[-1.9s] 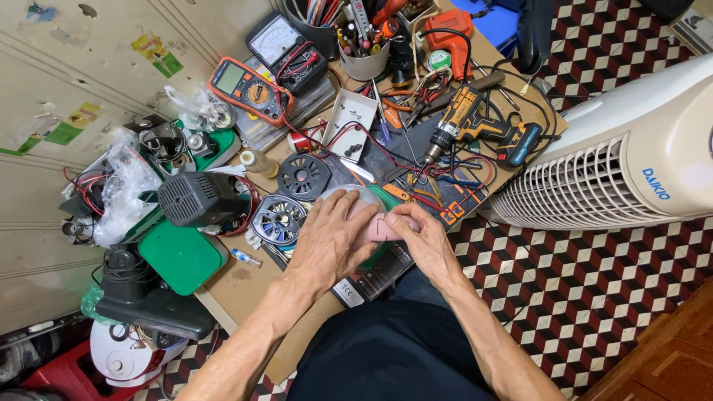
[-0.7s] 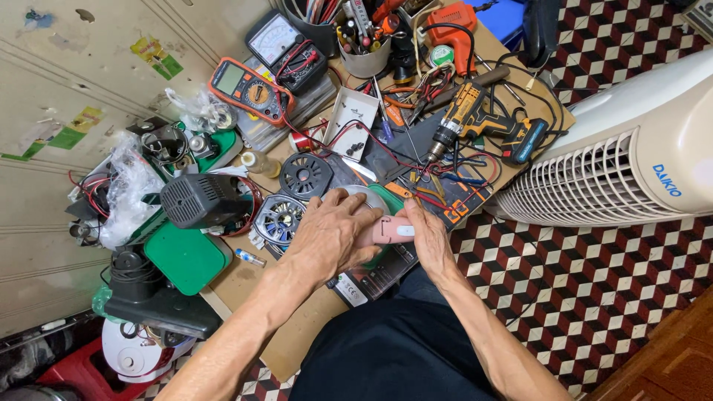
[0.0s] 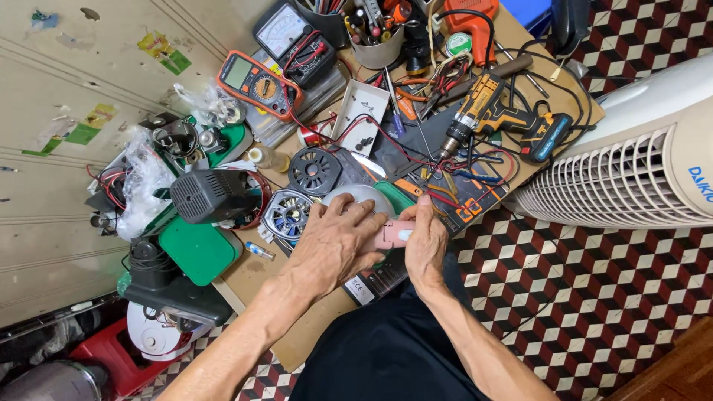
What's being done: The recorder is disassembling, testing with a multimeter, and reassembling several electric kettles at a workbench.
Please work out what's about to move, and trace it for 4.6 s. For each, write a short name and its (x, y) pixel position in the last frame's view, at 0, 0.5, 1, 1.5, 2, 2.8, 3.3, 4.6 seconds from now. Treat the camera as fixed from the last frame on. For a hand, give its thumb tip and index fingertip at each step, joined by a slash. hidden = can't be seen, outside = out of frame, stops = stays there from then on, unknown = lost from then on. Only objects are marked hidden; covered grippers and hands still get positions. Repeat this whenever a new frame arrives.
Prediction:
white and pink electric kettle: (363, 216) (364, 215) (372, 215) (374, 235) (363, 252) (363, 260) (380, 244) (388, 235)
pink kettle lid: hidden hidden hidden hidden (349, 244) (362, 219) (444, 192) (461, 187)
left hand: (377, 262)/(384, 217) (378, 257)/(378, 221) (371, 266)/(375, 224) (368, 267)/(382, 231) (399, 274)/(400, 241) (408, 257)/(383, 265) (452, 263)/(421, 263) (463, 261)/(431, 255)
right hand: (427, 200)/(402, 224) (424, 198)/(401, 222) (422, 197)/(401, 221) (392, 187)/(376, 187) (355, 221)/(349, 220) (386, 209)/(355, 192) (460, 182)/(432, 174) (474, 185)/(449, 162)

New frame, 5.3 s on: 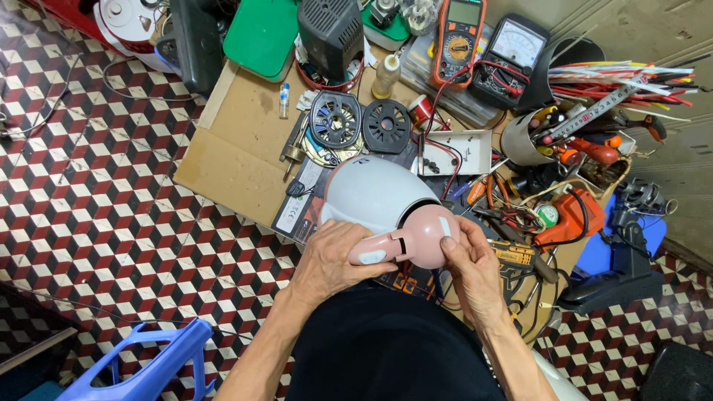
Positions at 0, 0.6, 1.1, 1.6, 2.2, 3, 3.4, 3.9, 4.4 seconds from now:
white and pink electric kettle: (374, 200) (359, 192) (355, 193) (357, 194) (362, 191) (355, 192) (351, 195) stops
pink kettle lid: (430, 236) (386, 195) (391, 195) (389, 195) (389, 199) (388, 198) (382, 201) (380, 210) (378, 209)
left hand: (390, 268)/(368, 241) (358, 234)/(337, 194) (356, 229)/(341, 195) (356, 231)/(341, 199) (359, 234)/(345, 199) (360, 234)/(346, 195) (358, 236)/(343, 201) (368, 240)/(346, 204) (365, 237)/(345, 202)
right hand: (446, 240)/(448, 216) (387, 194)/(396, 167) (401, 196)/(406, 165) (402, 200)/(402, 166) (403, 205)/(398, 170) (400, 208)/(397, 170) (385, 169)/(376, 156) (364, 163)/(354, 188) (366, 161)/(359, 174)

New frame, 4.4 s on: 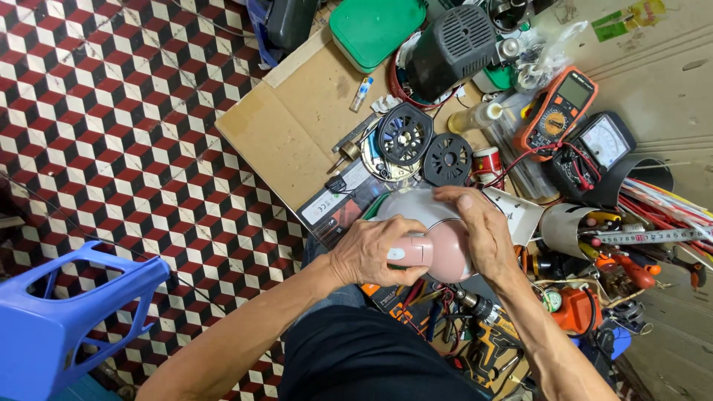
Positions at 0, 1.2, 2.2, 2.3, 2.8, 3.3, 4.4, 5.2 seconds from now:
white and pink electric kettle: (419, 225) (450, 245) (430, 226) (431, 226) (440, 229) (439, 232) (431, 225) (435, 228)
pink kettle lid: (450, 250) (467, 245) (459, 240) (460, 242) (449, 286) (450, 284) (447, 235) (468, 244)
left hand: (420, 269)/(418, 229) (438, 275)/(409, 232) (403, 302)/(402, 265) (403, 302)/(401, 264) (403, 296)/(410, 262) (409, 299)/(416, 257) (411, 303)/(400, 271) (411, 301)/(405, 269)
right hand: (460, 199)/(436, 204) (477, 283)/(499, 254) (433, 256)/(477, 237) (435, 255)/(477, 239) (416, 300)/(453, 300) (426, 300)/(456, 304) (497, 180)/(542, 179) (432, 255)/(485, 240)

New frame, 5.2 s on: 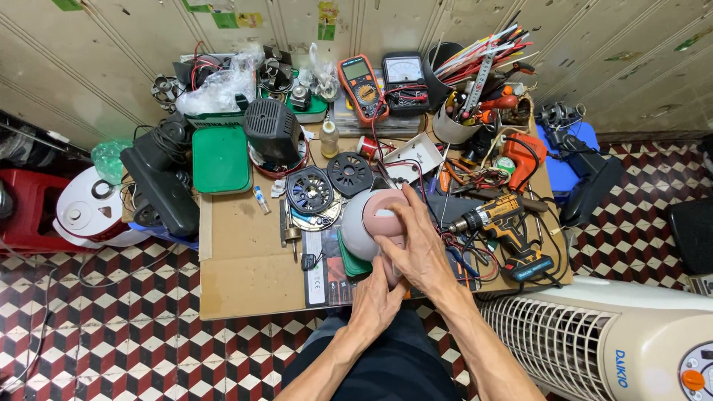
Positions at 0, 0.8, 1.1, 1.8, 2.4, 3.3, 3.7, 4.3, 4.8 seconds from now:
white and pink electric kettle: (370, 226) (367, 225) (369, 226) (358, 222) (398, 256) (378, 227) (368, 222) (360, 230) (360, 228)
pink kettle lid: (385, 215) (382, 216) (384, 218) (302, 200) hidden hidden hidden hidden hidden
left hand: (408, 278)/(385, 265) (407, 280)/(386, 264) (409, 282)/(388, 264) (322, 231)/(329, 237) (347, 266)/(356, 271) (345, 256)/(325, 246) (347, 256)/(319, 255) (348, 263)/(318, 262) (342, 258)/(316, 257)
right hand: (377, 243)/(389, 203) (383, 238)/(392, 200) (380, 246)/(391, 208) (426, 258)/(421, 256) (451, 251)/(433, 246) (431, 218)/(414, 220) (428, 196)/(408, 201) (451, 187)/(439, 194) (457, 231)/(450, 217)

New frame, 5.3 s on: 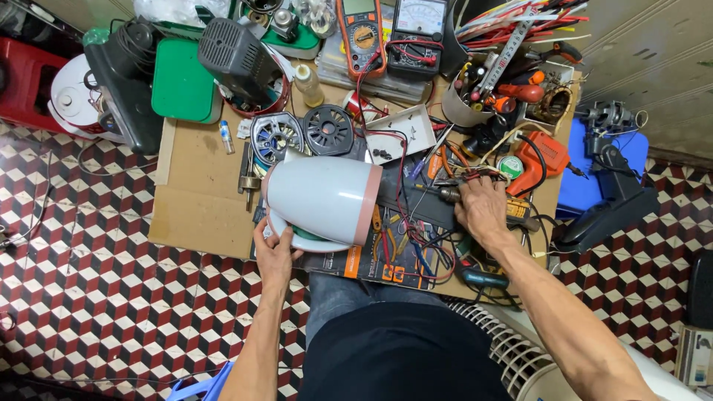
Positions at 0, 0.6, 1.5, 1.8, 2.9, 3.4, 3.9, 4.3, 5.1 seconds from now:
white and pink electric kettle: (321, 202) (326, 198) (313, 185) (320, 183) (324, 186) (321, 205) stops
yellow and black cordless drill: (501, 217) (486, 212) stops
red and black multimeter probes: (390, 243) (389, 243) (437, 177) (464, 164) (448, 217) (420, 212) (443, 198) (425, 219) (402, 230)
left hand: (289, 229)/(270, 219) (287, 229)/(261, 220) (286, 218)/(262, 216) (285, 217)/(263, 216) (295, 220)/(266, 215) (296, 241)/(262, 238) (304, 257)/(283, 250) (398, 236)/(404, 226) (387, 237)/(377, 226)
right hand: (458, 209)/(461, 194) (377, 254)/(395, 239) (433, 178)/(431, 177) (472, 158)/(469, 161) (444, 221)/(446, 223) (414, 214)/(420, 212) (425, 202)/(431, 201) (417, 218)/(424, 224) (415, 232)/(409, 223)

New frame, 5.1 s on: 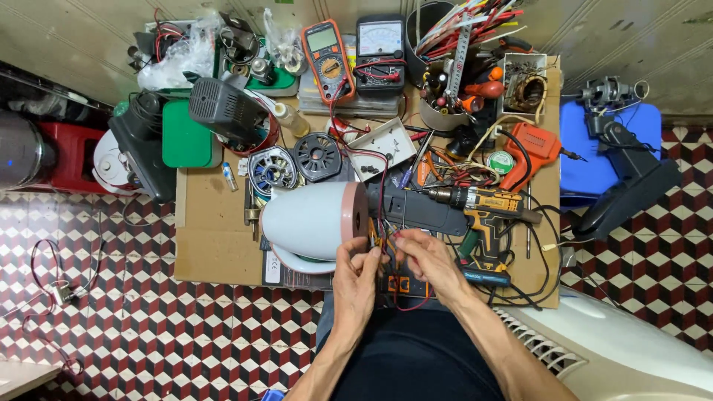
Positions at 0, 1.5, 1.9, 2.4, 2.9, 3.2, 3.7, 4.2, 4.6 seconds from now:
white and pink electric kettle: (313, 224) (293, 262) (277, 228) (271, 210) (275, 194) (271, 193) (271, 190) stops
red and black multimeter probes: (392, 243) (365, 209) (360, 203) (370, 236) (314, 231) (319, 228) (321, 224) stops
left hand: (376, 251)/(368, 241) (284, 292)/(289, 284) (272, 234)/(279, 234) (239, 209)/(257, 209) (231, 171)/(249, 187) (227, 173)/(248, 192) (230, 178)/(221, 186) (258, 209)/(228, 174) (270, 223)/(234, 202)
right hand: (406, 243)/(401, 235) (359, 217)/(367, 222) (358, 218)/(361, 215) (370, 249)/(372, 230) (318, 243)/(318, 225) (321, 239)/(323, 225) (323, 235)/(323, 221) stops

